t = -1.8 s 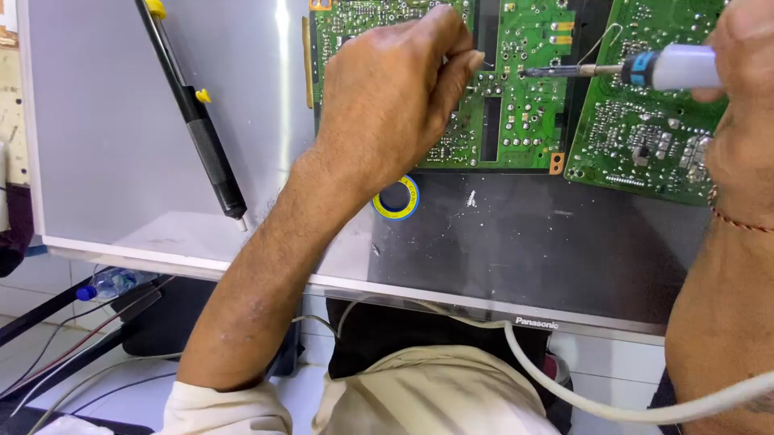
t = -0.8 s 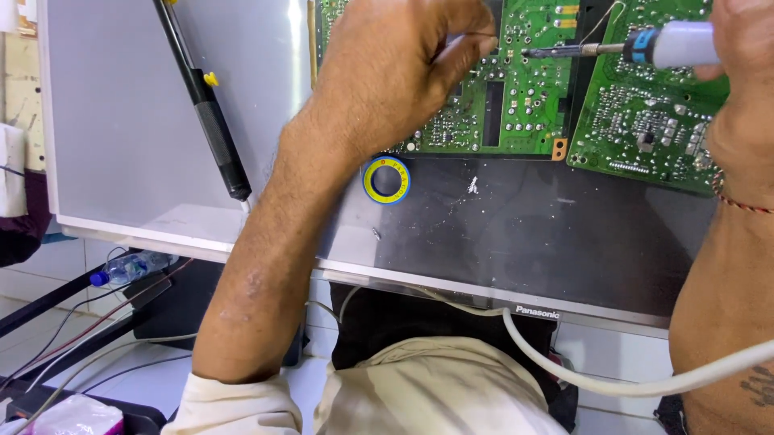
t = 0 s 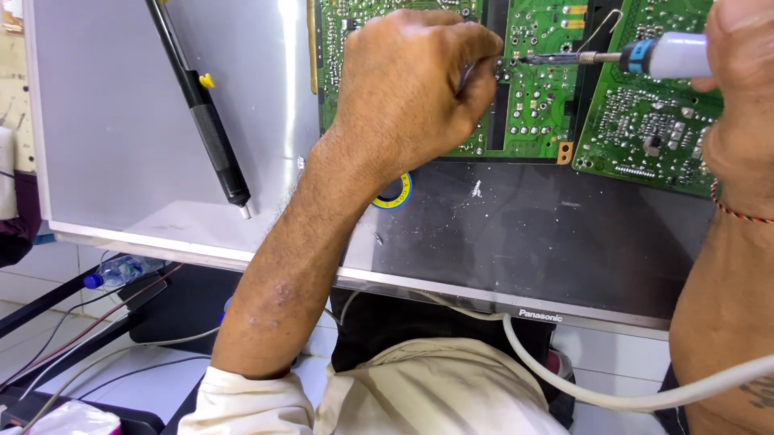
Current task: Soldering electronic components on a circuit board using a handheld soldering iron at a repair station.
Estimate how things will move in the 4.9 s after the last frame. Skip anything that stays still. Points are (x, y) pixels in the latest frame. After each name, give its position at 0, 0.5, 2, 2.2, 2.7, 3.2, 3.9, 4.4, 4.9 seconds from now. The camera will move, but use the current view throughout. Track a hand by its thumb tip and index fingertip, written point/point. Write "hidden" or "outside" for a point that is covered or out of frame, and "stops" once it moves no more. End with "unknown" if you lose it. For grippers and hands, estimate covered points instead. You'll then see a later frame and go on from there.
soldering iron with white and blue handle: (647, 57) (645, 54) (636, 61) (634, 59) (632, 59) stops
thin solder wire: (507, 57) (499, 36) (492, 49) (491, 50) (491, 49) (494, 50) stops
left hand: (481, 63)/(493, 57) (486, 36)/(465, 40) (469, 41)/(468, 50) (472, 39)/(470, 49) (472, 38)/(471, 47) (479, 38)/(475, 46) (485, 41)/(480, 51) (475, 44)/(477, 46) (479, 39)/(481, 48)
right hand: (722, 31)/(704, 64) (711, 26)/(700, 40) (759, 14)/(733, 40) (698, 23)/(719, 55) (657, 15)/(705, 35) (723, 27)/(715, 45) (705, 26)/(710, 45) (734, 12)/(723, 51) (710, 36)/(706, 57)

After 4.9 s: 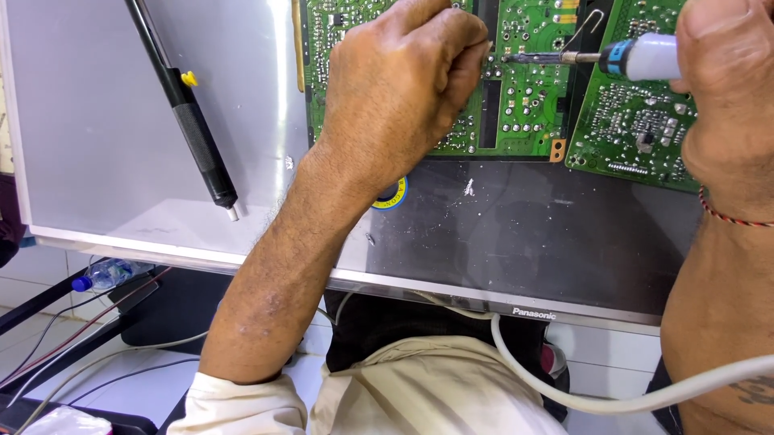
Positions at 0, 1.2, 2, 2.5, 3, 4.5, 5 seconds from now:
left hand: (473, 38)/(475, 48) (476, 49)/(473, 54) (478, 50)/(475, 56) (480, 52)/(477, 59) (482, 52)/(479, 59) (484, 43)/(472, 42) (470, 59)/(470, 60)
right hand: (705, 34)/(702, 55) (730, 34)/(715, 40) (730, 34)/(719, 44) unknown

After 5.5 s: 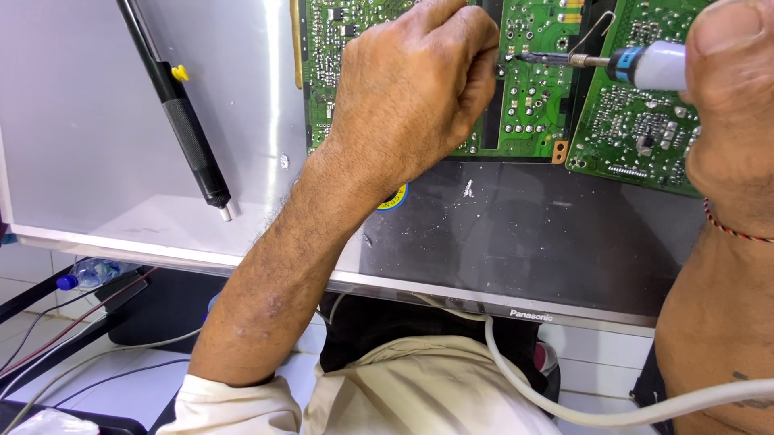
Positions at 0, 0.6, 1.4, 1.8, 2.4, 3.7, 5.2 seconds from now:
soldering iron with white and blue handle: (631, 64) (630, 65) (628, 63) (660, 50) outside (726, 72) (677, 77)
thin solder wire: (503, 52) (502, 51) (505, 42) (514, 34) (508, 47) (517, 106) (533, 53)
left hand: (476, 57)/(479, 53) (477, 48)/(479, 46) (483, 33)/(475, 34) (498, 29)/(471, 35) (490, 40)/(463, 39) (485, 98)/(474, 115) (490, 85)/(509, 47)
right hand: (719, 27)/(719, 47) (712, 14)/(721, 38) (731, 30)/(711, 47) (741, 24)/(727, 30) outside outside outside/(736, 94)

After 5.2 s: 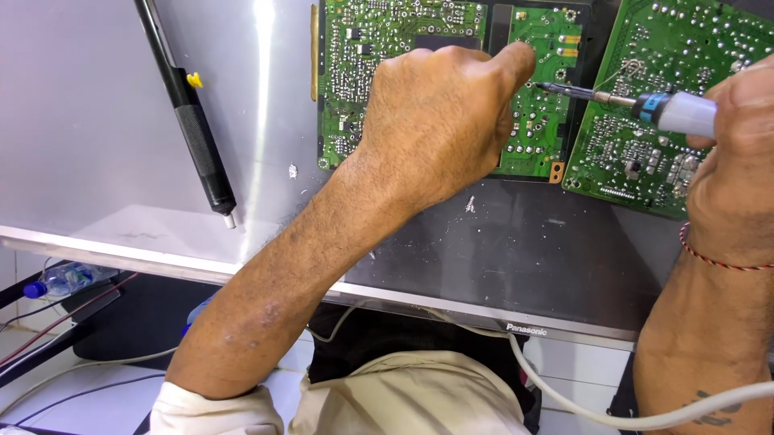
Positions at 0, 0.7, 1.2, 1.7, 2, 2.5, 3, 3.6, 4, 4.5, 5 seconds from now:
left hand: (491, 107)/(511, 74) (491, 111)/(510, 79) (480, 98)/(511, 81) (482, 103)/(504, 90) (488, 105)/(506, 89) (474, 98)/(507, 90) (481, 100)/(506, 94) (493, 99)/(509, 81) (488, 96)/(508, 85) (482, 97)/(508, 86) (486, 95)/(512, 78)
right hand: (749, 77)/(706, 126) (752, 81)/(705, 126) (752, 77)/(702, 123) (749, 73)/(703, 113) (753, 73)/(706, 119) (749, 75)/(706, 124) (748, 81)/(705, 119) (746, 95)/(717, 108) (737, 88)/(712, 106) (739, 87)/(712, 108) (738, 85)/(709, 101)

